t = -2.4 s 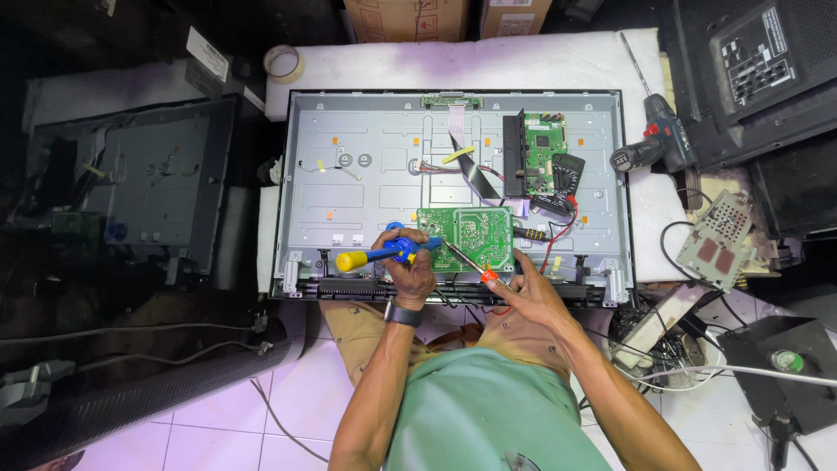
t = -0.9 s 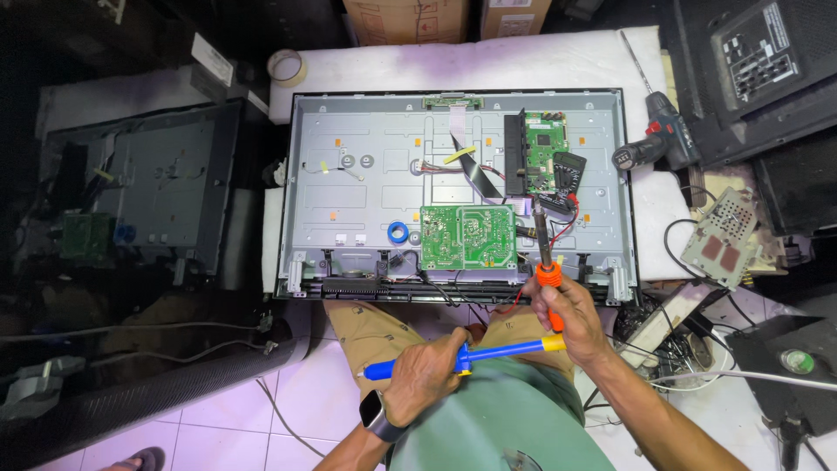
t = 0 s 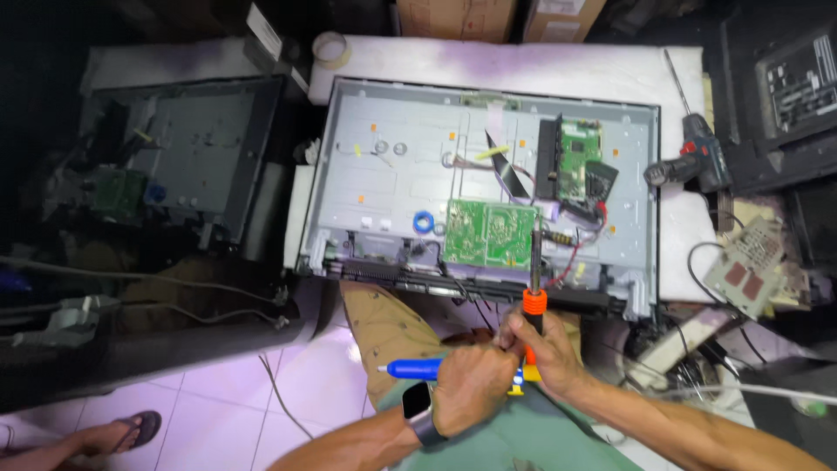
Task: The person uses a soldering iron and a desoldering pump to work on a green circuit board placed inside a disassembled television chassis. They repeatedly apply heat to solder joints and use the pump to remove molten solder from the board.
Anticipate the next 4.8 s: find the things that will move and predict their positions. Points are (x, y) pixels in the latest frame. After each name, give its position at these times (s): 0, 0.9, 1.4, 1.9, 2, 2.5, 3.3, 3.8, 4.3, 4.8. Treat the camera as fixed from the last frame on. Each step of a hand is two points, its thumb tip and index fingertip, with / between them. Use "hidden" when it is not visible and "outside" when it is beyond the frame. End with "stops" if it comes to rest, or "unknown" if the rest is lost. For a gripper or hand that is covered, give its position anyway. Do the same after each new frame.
orange-handled soldering iron: (534, 301) (538, 253) (489, 269) (539, 263) (548, 263) (523, 274) (510, 276) (511, 273) (500, 280) (500, 278)
blue and yellow desoldering pump: (458, 372) (353, 254) (346, 250) (426, 247) (431, 247) stops
left hand: (493, 365)/(506, 362) (376, 242)/(366, 234) (342, 220)/(342, 225) (449, 241)/(440, 228) (455, 240)/(438, 228) (453, 255)/(432, 241) (445, 256)/(437, 245) stops
right hand: (512, 319)/(512, 339) (497, 287)/(513, 282) (456, 305)/(476, 293) (514, 291)/(529, 287) (523, 286)/(537, 287) (525, 283)/(520, 301) (512, 285)/(510, 299) (516, 280)/(511, 293) (503, 294)/(501, 301) (503, 288)/(500, 302)

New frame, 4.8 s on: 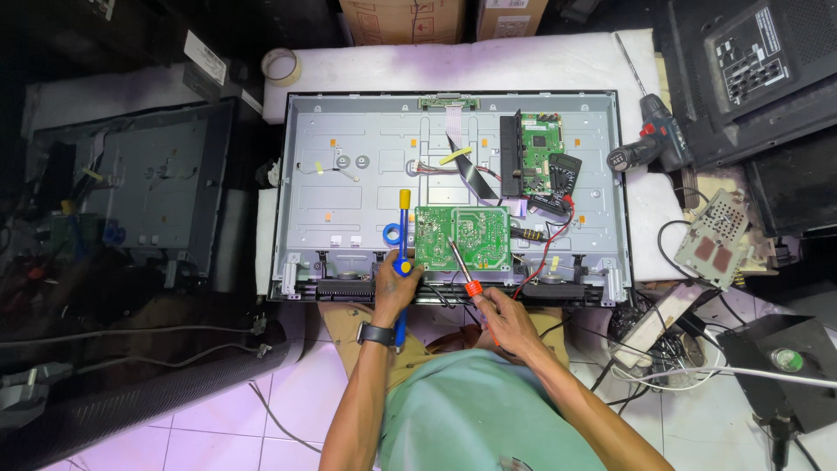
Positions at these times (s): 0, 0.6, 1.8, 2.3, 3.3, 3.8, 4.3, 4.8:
blue and yellow desoldering pump: (402, 268) (405, 270) (404, 271) (385, 276) (390, 248) (399, 243) stops
left hand: (421, 270)/(414, 258) (424, 274)/(415, 261) (424, 274)/(416, 261) (408, 275)/(395, 263) (411, 236)/(403, 232) (422, 228)/(412, 226) stops
right hand: (477, 298)/(476, 311) (472, 296)/(472, 308) (467, 292)/(471, 295) stops

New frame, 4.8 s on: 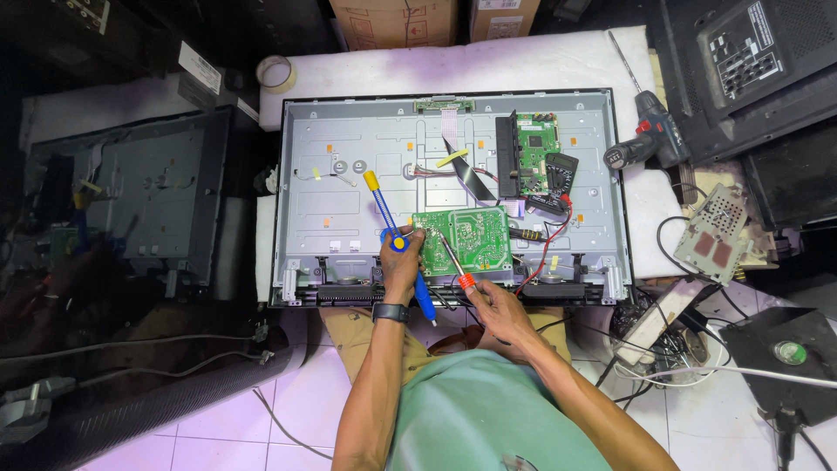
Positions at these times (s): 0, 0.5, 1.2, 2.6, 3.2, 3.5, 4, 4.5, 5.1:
blue and yellow desoldering pump: (400, 247) (402, 248) (405, 246) (406, 247) (393, 267) (397, 268) stops
left hand: (422, 233)/(412, 232) (423, 234)/(413, 232) (424, 236)/(415, 233) (424, 238)/(417, 233) (413, 256)/(401, 246) (414, 262)/(406, 249) (417, 266)/(408, 252) stops

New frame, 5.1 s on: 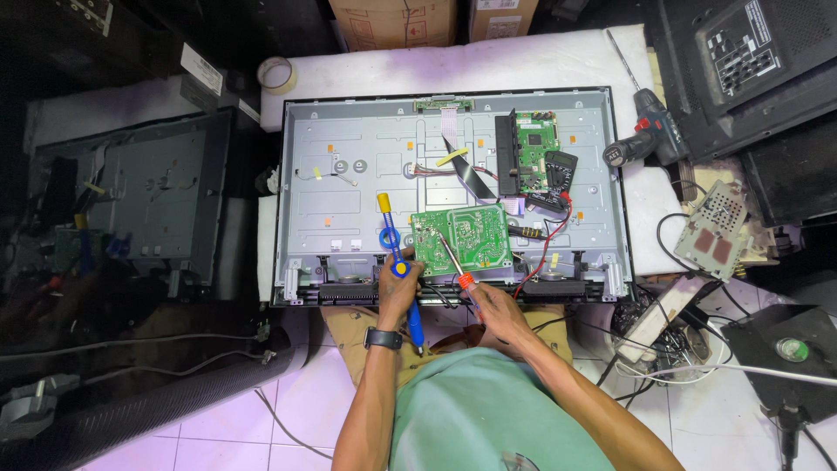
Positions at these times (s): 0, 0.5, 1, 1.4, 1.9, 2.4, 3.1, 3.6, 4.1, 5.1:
orange-handled soldering iron: (466, 281) (464, 281) (464, 280) (463, 282) (464, 282) (464, 281) (494, 253) (507, 251) (479, 266) (458, 284)
blue and yellow desoldering pump: (400, 271) (400, 271) (397, 274) (392, 281) (382, 301) (406, 293) (437, 347) (451, 355) (454, 356) (371, 231)
left hand: (419, 266)/(411, 253) (419, 266)/(411, 253) (417, 269)/(410, 256) (414, 275)/(404, 261) (407, 295)/(396, 279) (435, 291)/(419, 271) (438, 366)/(439, 333) (464, 366)/(455, 340) (505, 377)/(474, 343) (381, 236)/(366, 209)
right hand: (471, 285)/(471, 310) (472, 285)/(465, 304) (470, 284)/(466, 306) (467, 285)/(466, 306) (470, 285)/(466, 305) (470, 285)/(465, 305) (502, 261)/(482, 262) (516, 260)/(492, 264) (488, 273)/(467, 279) (460, 292)/(456, 311)

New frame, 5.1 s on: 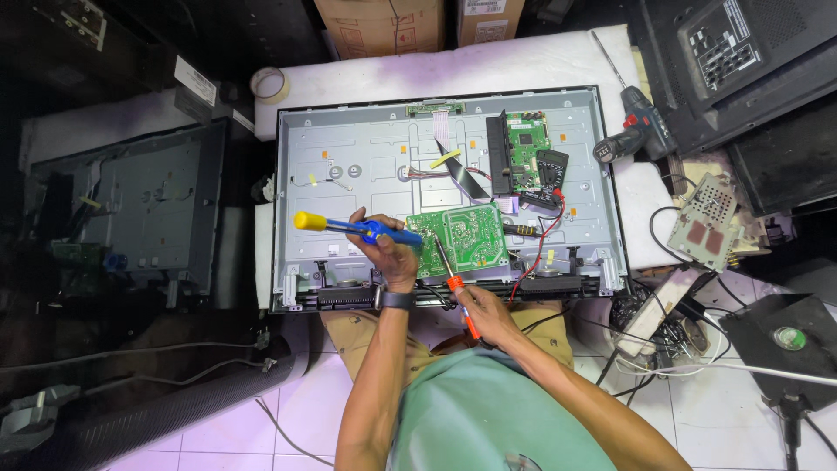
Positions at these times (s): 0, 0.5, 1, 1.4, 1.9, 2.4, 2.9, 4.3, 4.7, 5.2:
blue and yellow desoldering pump: (368, 232) (375, 236) (371, 238) (370, 236) (372, 237) (373, 236) (372, 236) (371, 232) (379, 218) (384, 215)
left hand: (378, 236)/(361, 211) (391, 243)/(373, 216) (386, 245)/(369, 218) (382, 243)/(365, 216) (387, 242)/(368, 217) (387, 242)/(368, 217) (387, 241)/(369, 216) (384, 238)/(367, 212) (394, 223)/(376, 197) (399, 221)/(381, 196)
right hand: (458, 290)/(454, 309) (452, 290)/(453, 310) (454, 288)/(456, 311) (459, 287)/(464, 286) (465, 290)/(474, 282) (463, 287)/(476, 278) (461, 288)/(472, 285) stops

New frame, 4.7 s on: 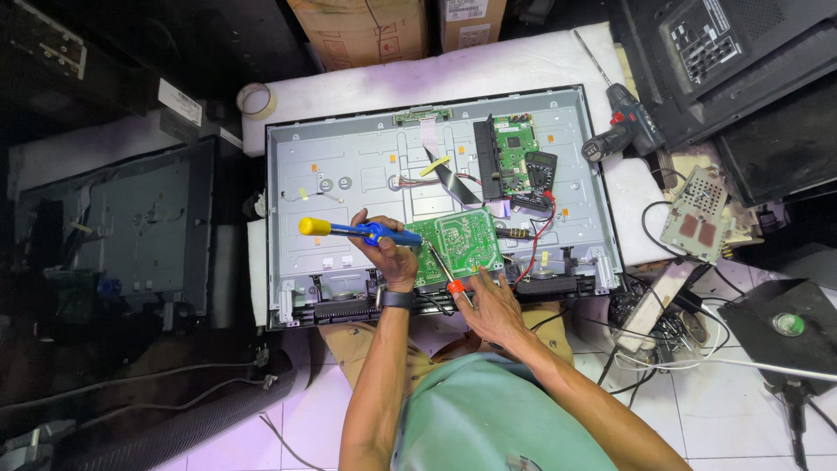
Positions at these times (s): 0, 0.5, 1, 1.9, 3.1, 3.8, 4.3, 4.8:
orange-handled soldering iron: (455, 288) (455, 288) (463, 286) (517, 285) (501, 345) (523, 266) (476, 285) (481, 282)
blue and yellow desoldering pump: (369, 233) (374, 230) (399, 243) (442, 365) (462, 425) (442, 365) (315, 306) (328, 306)
left hand: (383, 238)/(365, 212) (389, 236)/(370, 210) (426, 250)/(411, 225) (469, 394)/(436, 355) (486, 418)/(495, 385) (439, 377)/(440, 353) (306, 274)/(321, 298) (319, 274)/(331, 304)
right hand: (456, 298)/(467, 294) (455, 297)/(467, 293) (463, 299)/(474, 284) (528, 302)/(511, 288) (494, 369)/(489, 382) (518, 291)/(496, 299) (452, 330)/(458, 307) (445, 319)/(455, 306)

